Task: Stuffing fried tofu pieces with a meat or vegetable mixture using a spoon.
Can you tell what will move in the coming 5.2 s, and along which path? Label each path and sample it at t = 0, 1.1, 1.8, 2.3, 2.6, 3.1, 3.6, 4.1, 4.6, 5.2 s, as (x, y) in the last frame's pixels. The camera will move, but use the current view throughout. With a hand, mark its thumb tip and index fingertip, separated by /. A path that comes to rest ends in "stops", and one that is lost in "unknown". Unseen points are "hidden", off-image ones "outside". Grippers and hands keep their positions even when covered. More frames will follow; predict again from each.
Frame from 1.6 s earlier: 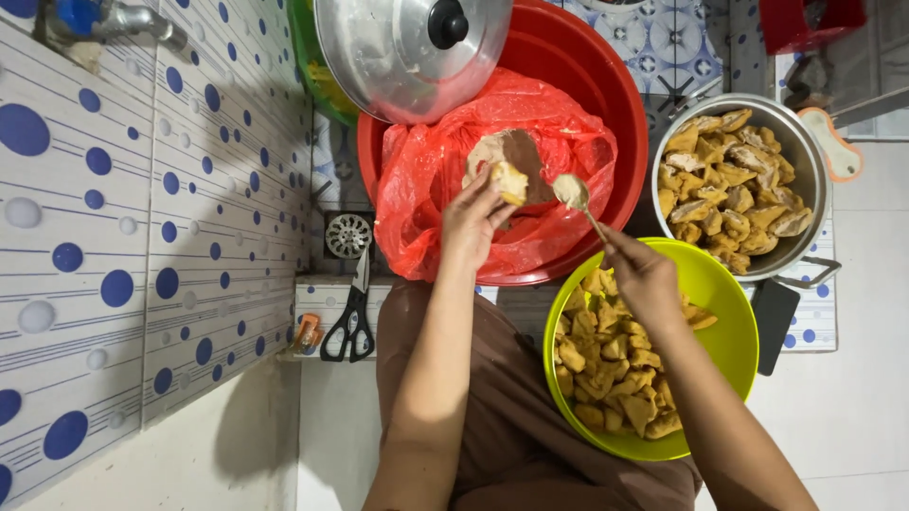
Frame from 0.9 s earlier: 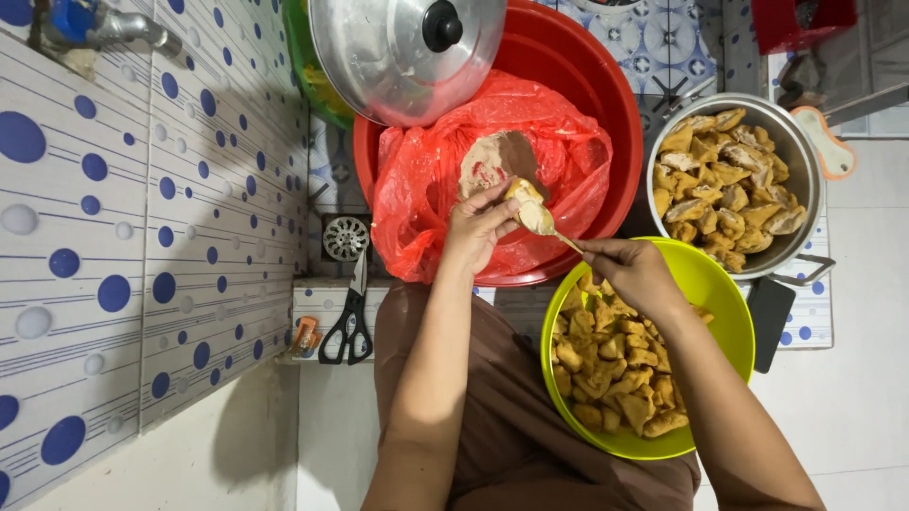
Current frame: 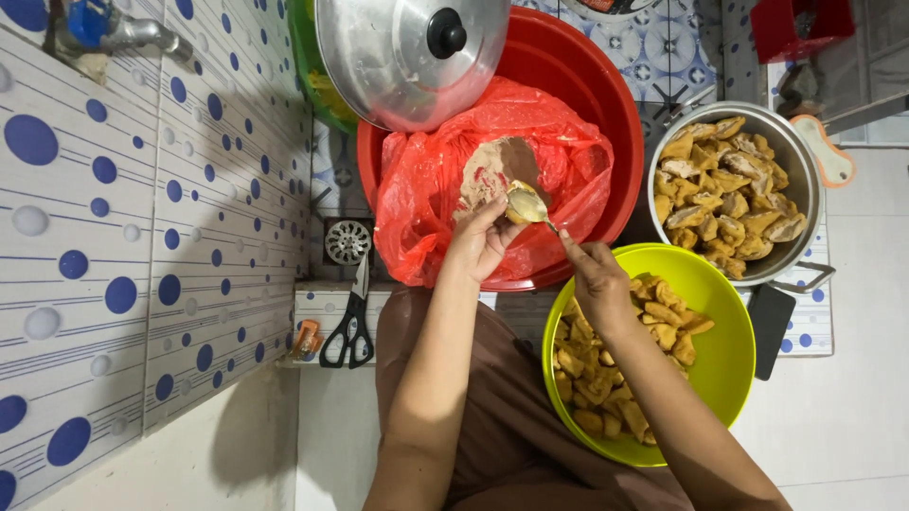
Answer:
metal spoon: (545, 220) (572, 219) (590, 204) (611, 182) (565, 202) (624, 195) (749, 209) (784, 203) (777, 361) (789, 415)
fried tofu piece: (520, 203) (515, 199) (530, 221) (527, 222) (516, 237) (582, 226) (719, 241) (724, 252) stops
left hand: (499, 197)/(505, 197) (495, 196)/(504, 195) (524, 216)/(527, 198) (530, 220)/(533, 201) (529, 223)/(540, 211) (520, 195)/(538, 194) (501, 187)/(508, 178) (505, 188)/(510, 175) (615, 292)/(609, 286) (580, 275)/(585, 270)
right hand: (578, 259)/(560, 236) (620, 247)/(597, 231) (643, 239)/(611, 217) (626, 227)/(621, 200) (575, 256)/(576, 208) (630, 242)/(636, 221) (761, 246)/(763, 228) (775, 247)/(795, 219) (750, 395)/(752, 388) (752, 449)/(752, 440)

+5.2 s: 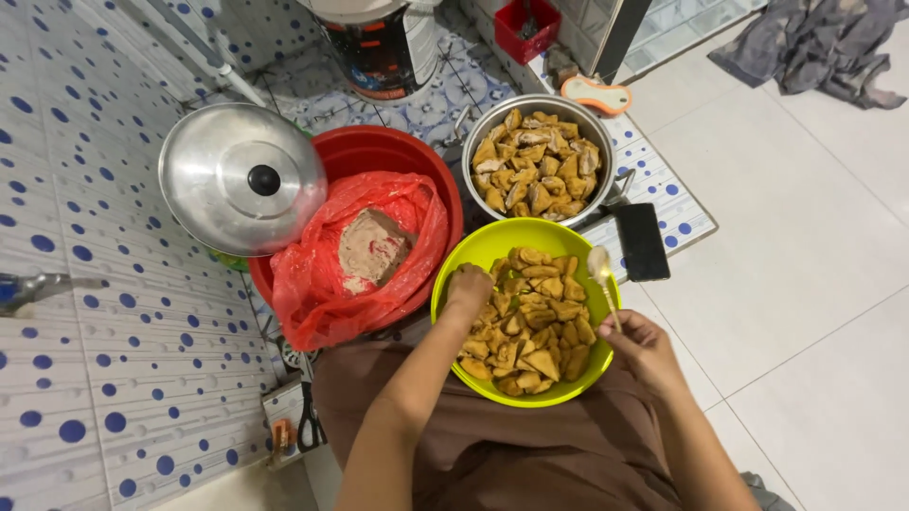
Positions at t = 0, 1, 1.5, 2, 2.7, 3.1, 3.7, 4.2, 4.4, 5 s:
metal spoon: (606, 290) (561, 339) (540, 350) (521, 368) (460, 328) (382, 248) (342, 232) (386, 236) (375, 229) (366, 235)
fried tofu piece: hidden (542, 378) (534, 387) (515, 400) (466, 363) (395, 277) (352, 250) (322, 246) stops
left hand: (474, 287)/(475, 281) (532, 390)/(527, 361) (534, 399)/(522, 368) (512, 406)/(506, 381) (455, 366)/(456, 349) (387, 277)/(384, 259) (347, 253)/(338, 246) (323, 252)/(314, 245) stops
right hand: (599, 330)/(601, 324) (550, 380)/(552, 373) (542, 396)/(545, 389) (517, 420)/(525, 399) (488, 366)/(481, 356) (409, 279)/(405, 268) (365, 248)/(363, 239) (403, 238)/(399, 230) (387, 231)/(378, 222) (368, 225)/(363, 218)

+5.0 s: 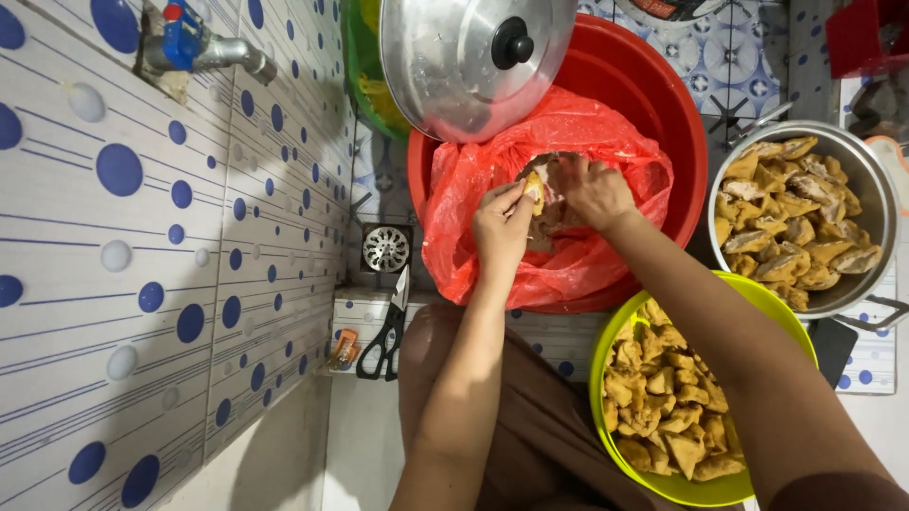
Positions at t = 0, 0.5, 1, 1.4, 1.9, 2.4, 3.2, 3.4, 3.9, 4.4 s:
metal spoon: (557, 182) (562, 198) (592, 207) (572, 216) (572, 223) (613, 224) (591, 245) (602, 251) (603, 250) (553, 177)
fried tofu piece: (534, 190) (530, 191) (528, 193) (545, 209) (542, 207) (531, 194) (560, 212) (548, 202) (536, 195) (529, 187)
left hand: (530, 197)/(520, 178) (530, 196)/(519, 179) (526, 196)/(517, 183) (537, 206)/(535, 200) (525, 203)/(528, 206) (519, 194)/(519, 193) (553, 211)/(545, 198) (541, 204)/(532, 192) (530, 196)/(520, 187) (519, 190)/(510, 184)
right hand: (569, 174)/(568, 160) (598, 199)/(598, 198) (623, 229)/(612, 213) (590, 253)/(582, 229) (604, 261)/(584, 237) (638, 272)/(624, 244) (624, 273)/(610, 256) (637, 277)/(620, 261) (637, 262)/(616, 246) (568, 191)/(562, 180)

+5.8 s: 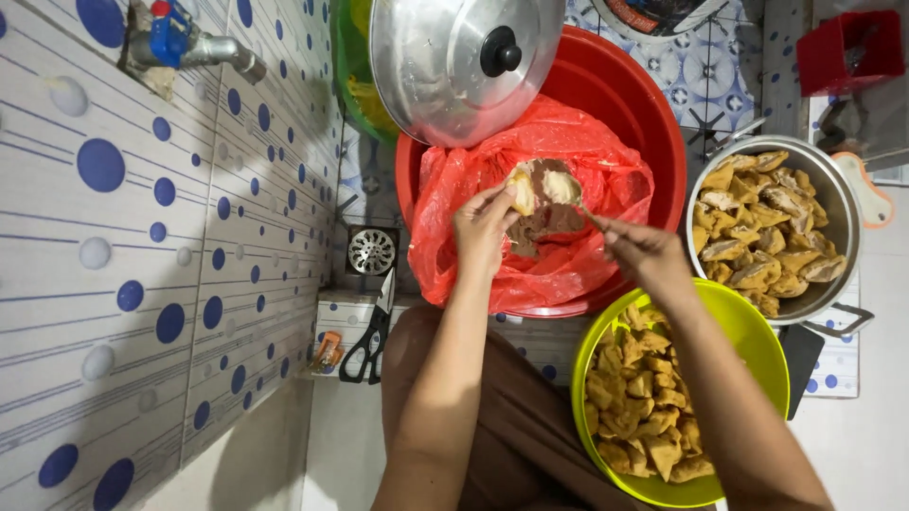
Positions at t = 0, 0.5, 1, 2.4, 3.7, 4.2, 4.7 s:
metal spoon: (579, 206) (555, 215) (583, 233) (584, 245) (593, 245) (808, 234) (809, 215)
fried tofu piece: (521, 192) (528, 200) (528, 202) (548, 218) (567, 287) (757, 262) (816, 240)
left hand: (512, 189)/(507, 184) (511, 194)/(513, 198) (504, 194)/(507, 197) (537, 216)/(530, 207) (566, 279)/(567, 262) (560, 242)/(570, 228) (552, 236)/(563, 223)
right hand: (608, 239)/(601, 225) (578, 254)/(567, 232) (619, 269)/(596, 246) (617, 276)/(603, 257) (597, 286)/(596, 273) (786, 268)/(783, 270) (813, 235)/(812, 238)

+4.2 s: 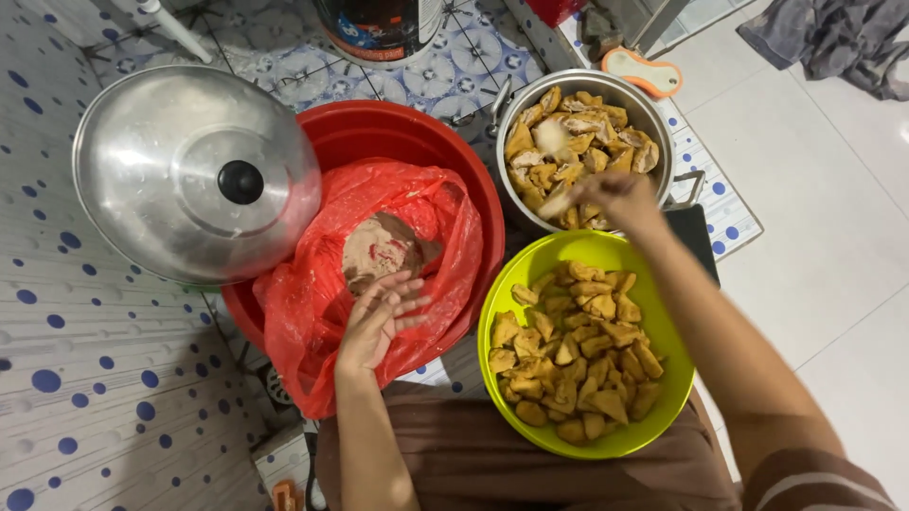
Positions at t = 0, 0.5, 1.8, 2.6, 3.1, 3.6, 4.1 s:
metal spoon: (571, 159) (592, 130) (568, 307) (635, 368) (645, 382) (636, 410) (627, 402)
fried tofu piece: (557, 203) (611, 144) hidden hidden hidden hidden hidden
fried tofu piece: hidden hidden hidden (610, 417) (613, 441) (638, 489) (611, 483)
left hand: (395, 295)/(406, 273) (392, 292)/(402, 272) (394, 329)/(397, 302) (610, 451)/(597, 402) (616, 472)/(593, 424) outside/(639, 478) (606, 487)/(603, 465)
right hand: (576, 194)/(580, 195) (605, 142)/(609, 144) (590, 348)/(593, 331) (613, 430)/(629, 422) (621, 454)/(643, 436) (630, 479)/(647, 465) (626, 479)/(642, 461)

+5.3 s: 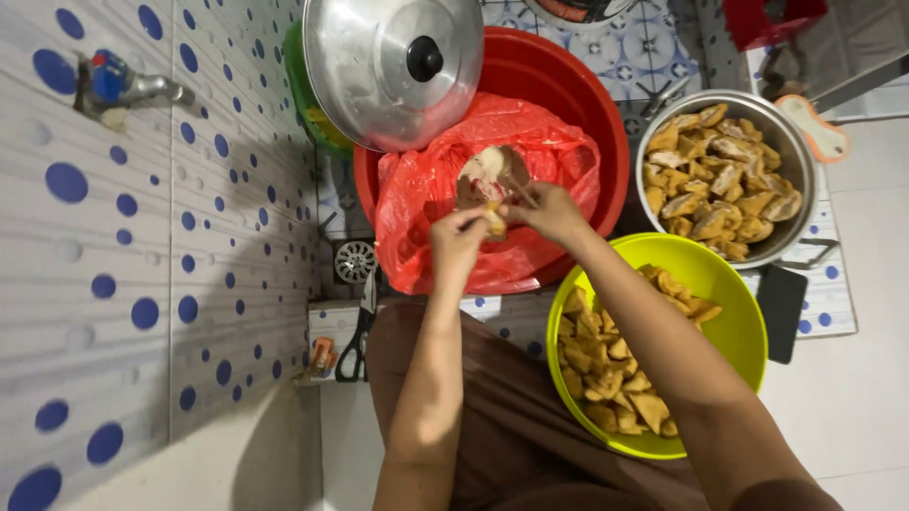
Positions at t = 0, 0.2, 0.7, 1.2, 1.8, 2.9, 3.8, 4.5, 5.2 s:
metal spoon: (513, 182) (498, 184) (490, 176) (491, 181) (525, 194) (519, 224) (529, 229) (542, 228) (529, 215)
fried tofu piece: (493, 219) (452, 193) (450, 181) (452, 181) (462, 194) (477, 212) (496, 211) (490, 207) (496, 215)
left hand: (488, 226)/(486, 212) (452, 203)/(443, 186) (450, 189)/(438, 177) (453, 189)/(441, 178) (460, 196)/(450, 183) (462, 211)/(465, 203) (489, 216)/(483, 196) (480, 208)/(478, 192) (487, 212)/(487, 201)
right hand: (513, 214)/(520, 204) (508, 211)/(510, 205) (496, 199)/(499, 199) (503, 200)/(501, 202) (562, 222)/(545, 206) (563, 255)/(536, 227) (564, 248)/(552, 238) (578, 252)/(565, 239) (570, 252)/(551, 230)

